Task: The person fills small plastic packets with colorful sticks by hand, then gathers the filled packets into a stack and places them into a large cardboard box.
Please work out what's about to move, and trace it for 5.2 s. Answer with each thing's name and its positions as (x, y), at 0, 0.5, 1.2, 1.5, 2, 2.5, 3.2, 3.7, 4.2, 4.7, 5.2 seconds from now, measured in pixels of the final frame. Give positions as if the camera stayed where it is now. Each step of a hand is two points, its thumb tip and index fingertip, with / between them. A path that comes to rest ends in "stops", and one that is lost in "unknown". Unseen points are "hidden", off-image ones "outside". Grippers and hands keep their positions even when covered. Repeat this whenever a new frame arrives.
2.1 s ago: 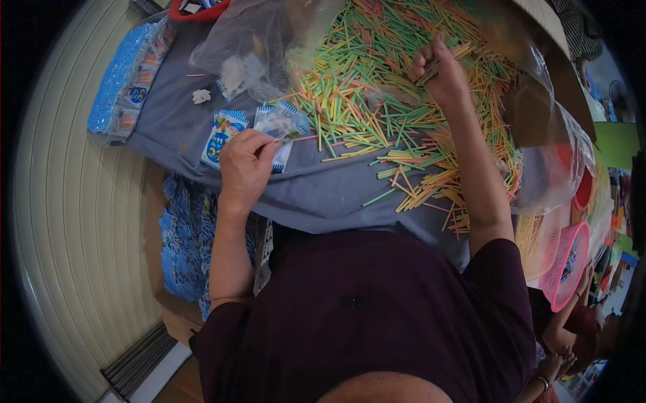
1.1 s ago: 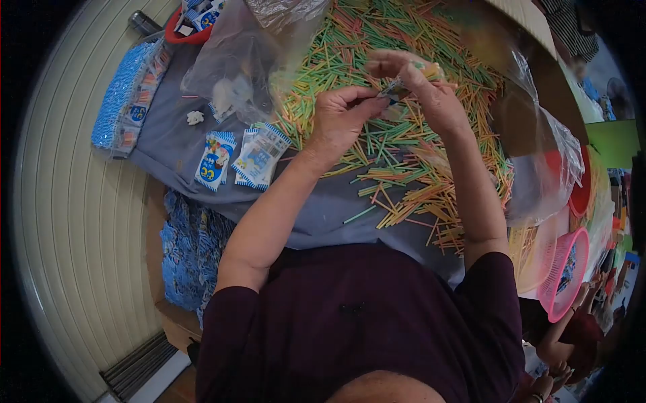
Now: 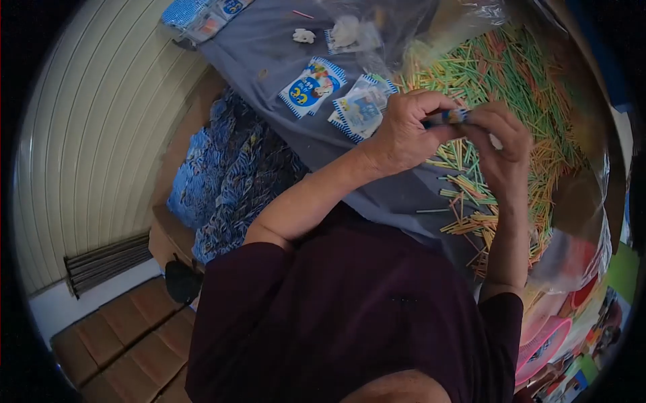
blue and white plastic packet: (446, 118) (318, 86) (311, 92) (311, 92) (311, 92) (311, 92) (311, 92) (311, 92) (311, 92) hidden hidden
blue and white plastic packet: (365, 106) (365, 106) (377, 105) (375, 102) (371, 101) (489, 119) (504, 123) (524, 112) (421, 129) (328, 84) (315, 92)
bunch of orange and green sticks: hidden hidden hidden (554, 133) (551, 128) (575, 124) (554, 129) hidden hidden hidden hidden
left hand: (461, 133)/(459, 115) (319, 92)/(312, 73) (383, 126)/(381, 122) (377, 111)/(379, 105) (365, 107)/(364, 104) (478, 129)/(479, 121) (501, 128)/(500, 122) (517, 107)/(521, 102) (416, 134)/(418, 123) (335, 80)/(328, 61) (380, 115)/(379, 111)
right hand: (466, 124)/(465, 111) (516, 144)/(516, 129) (527, 141)/(534, 136) (540, 120)/(536, 118) (560, 106)/(546, 118) (567, 102)/(553, 116) (551, 111)/(518, 93) (565, 92)/(543, 64) (445, 151)/(443, 130) (514, 116)/(524, 110) (509, 104)/(515, 95)

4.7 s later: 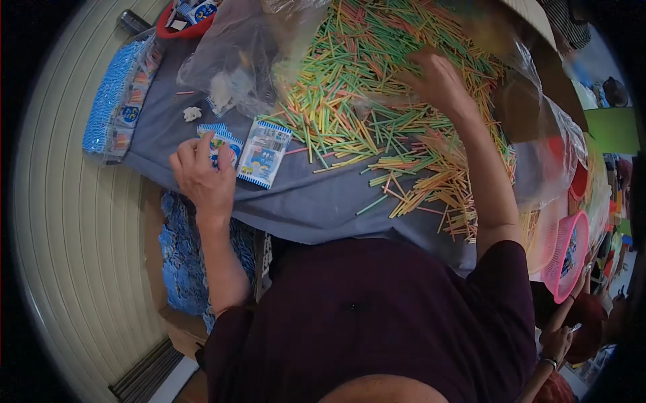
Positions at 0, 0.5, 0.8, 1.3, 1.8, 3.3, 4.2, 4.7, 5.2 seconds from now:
blue and white plastic packet: (221, 151) (215, 164) stops
blue and white plastic packet: (263, 152) (262, 141) (260, 140) (258, 140) (321, 111) (397, 58) (387, 58) (366, 85) (361, 107)
bunch of green and yellow sticks: hidden hidden hidden (437, 46) (428, 58) (428, 36) hidden hidden hidden
left hand: (222, 145)/(208, 133) (274, 151)/(271, 149) (270, 153)/(270, 149) (257, 156)/(255, 152) (314, 127)/(309, 120) (395, 67)/(401, 51) (381, 52)/(390, 50) (355, 99)/(357, 83) (333, 115)/(351, 95)
right hand: (402, 71)/(410, 58) (396, 62)/(398, 49) (398, 58)/(404, 52) (428, 28)/(406, 27) (407, 58)/(405, 48) (400, 22)/(372, 49) (410, 5)/(371, 8) (391, 84)/(387, 79) (423, 73)/(419, 67)

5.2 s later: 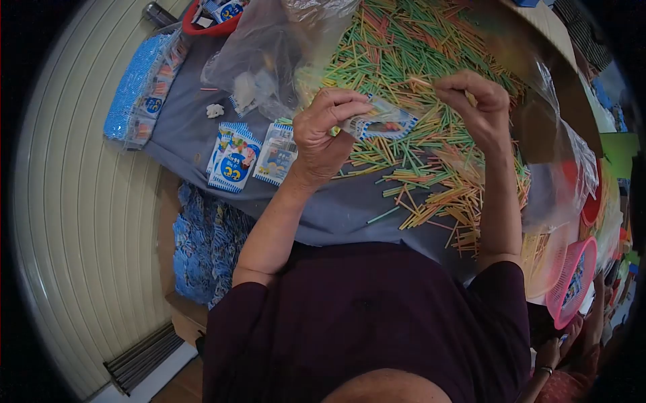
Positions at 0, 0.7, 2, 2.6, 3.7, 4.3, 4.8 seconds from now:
blue and white plastic packet: (378, 121) (318, 153) (232, 164) stops
blue and white plastic packet: (278, 154) (278, 154) (286, 146) (285, 144) (284, 143) (289, 142) (396, 103)
bunch of green sticks: hidden hidden hidden hidden (438, 57) (461, 70) (472, 79)
left hand: (351, 126)/(369, 109) (336, 155)/(331, 140) (292, 157)/(291, 158) (287, 151)/(286, 154) (284, 164)/(285, 156) (286, 155)/(279, 151) (380, 125)/(372, 118)
right hand: (441, 90)/(437, 84) (330, 165)/(322, 137) (442, 127)/(434, 116) (393, 79)/(401, 72) (419, 59)/(412, 61) (447, 64)/(426, 54) (491, 60)/(425, 57)

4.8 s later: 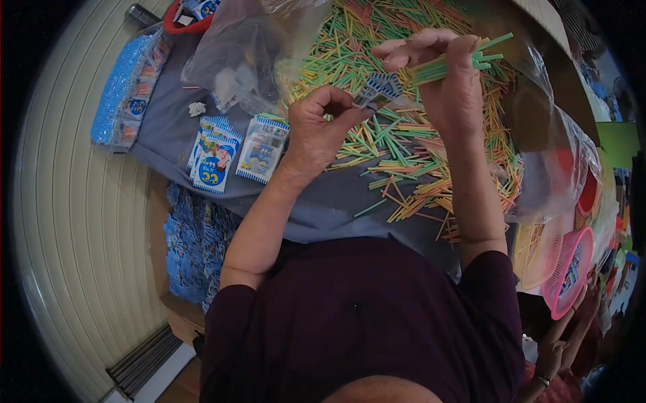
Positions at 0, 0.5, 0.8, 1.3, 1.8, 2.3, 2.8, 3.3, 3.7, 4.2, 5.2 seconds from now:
blue and white plastic packet: (376, 92) (376, 86) (381, 66) (310, 120) (219, 151) stops
blue and white plastic packet: (262, 149) (262, 149) (262, 149) (262, 149) (262, 149) (263, 142) (263, 135) (256, 137) (368, 100) (375, 100) (392, 54)
bunch of green sticks: (456, 62) (404, 70) hidden hidden hidden hidden hidden hidden hidden hidden hidden
bunch of green and yellow sticks: hidden hidden hidden hidden hidden (434, 72) (467, 62) (459, 72) (452, 69) (426, 74) hidden
left hand: (362, 115)/(353, 108) (372, 97)/(367, 87) (372, 74)/(374, 66) (322, 132)/(317, 108) (219, 153)/(206, 142) (275, 157)/(267, 153) (262, 147)/(259, 144) (257, 154)/(256, 149) (360, 121)/(355, 117) (365, 119)/(359, 111) (374, 53)/(384, 45)
right hand: (477, 42)/(405, 41) (377, 72)/(347, 59) (389, 58)/(374, 7) (302, 143)/(282, 90) (419, 95)/(423, 73) (436, 85)/(444, 54) (441, 53)/(428, 60) (441, 55)/(421, 62) (472, 41)/(397, 48) (438, 38)/(390, 63) (408, 6)/outside

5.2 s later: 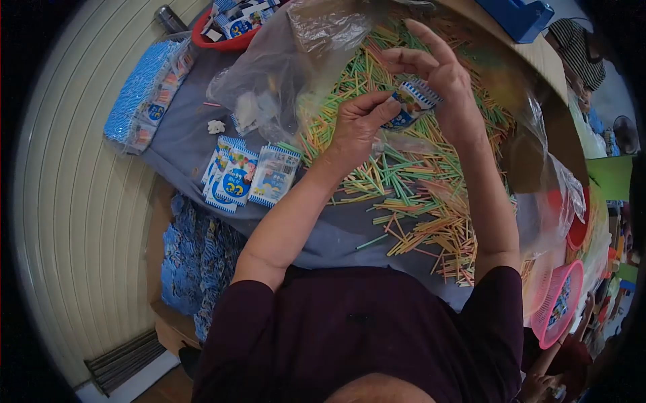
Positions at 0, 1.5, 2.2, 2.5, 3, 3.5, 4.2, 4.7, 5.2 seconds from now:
blue and white plastic packet: (409, 105) (238, 178) stops
blue and white plastic packet: (274, 175) (279, 170) (282, 168) (282, 169) (279, 170) (280, 171) (281, 175) (354, 149) (389, 135)
bunch of yellow, green and orange sticks: hidden (436, 106) (445, 106) (458, 108) (469, 109) (437, 122) (447, 114) (467, 109) (454, 107)
left hand: (393, 103)/(402, 95) (290, 181)/(282, 182) (279, 182)/(283, 175) (279, 187)/(282, 179) (278, 190)/(279, 183) (276, 191)/(279, 180) (272, 193)/(272, 186) (340, 170)/(334, 167) (378, 152)/(376, 144)
right hand: (431, 70)/(406, 27) (448, 131)/(452, 116) (438, 108)/(439, 108) (430, 139)/(437, 128) (456, 111)/(453, 115) (420, 112)/(415, 118) (418, 106)/(405, 100) (454, 89)/(427, 82) (459, 82)/(397, 93)

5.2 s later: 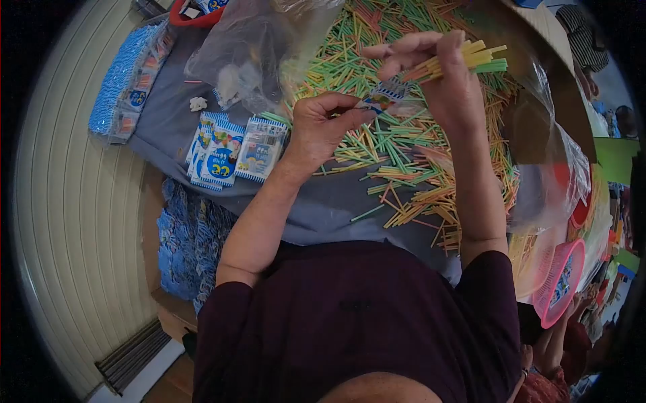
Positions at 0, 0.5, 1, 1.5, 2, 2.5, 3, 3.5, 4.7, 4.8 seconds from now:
blue and white plastic packet: (382, 98) (387, 82) (352, 94) (224, 158) (216, 147) (212, 153) stops
blue and white plastic packet: (259, 149) (259, 149) (259, 149) (259, 149) (259, 149) (265, 140) stops
bunch of yellow, green and orange sticks: (454, 62) (402, 71) hidden hidden hidden hidden hidden hidden hidden hidden
bunch of mostly green sticks: hidden hidden hidden hidden hidden hidden hidden (440, 51) (460, 66) (463, 69)
left hand: (369, 116)/(367, 107) (374, 101)/(372, 86) (359, 110)/(357, 89) (221, 168)/(218, 161) (214, 151)/(202, 142) (279, 155)/(274, 147) (269, 151)/(269, 152) (266, 157)/(269, 150) (261, 158)/(260, 154) (261, 156)/(260, 154)
right hand: (459, 35)/(388, 48) (402, 32)/(358, 31) (413, 41)/(387, 32) (430, 104)/(430, 79) (439, 106)/(441, 83) (388, 64)/(401, 60) (406, 68)/(414, 59) (423, 58)/(423, 71) (429, 66)/(426, 68) (444, 62)/(438, 63)

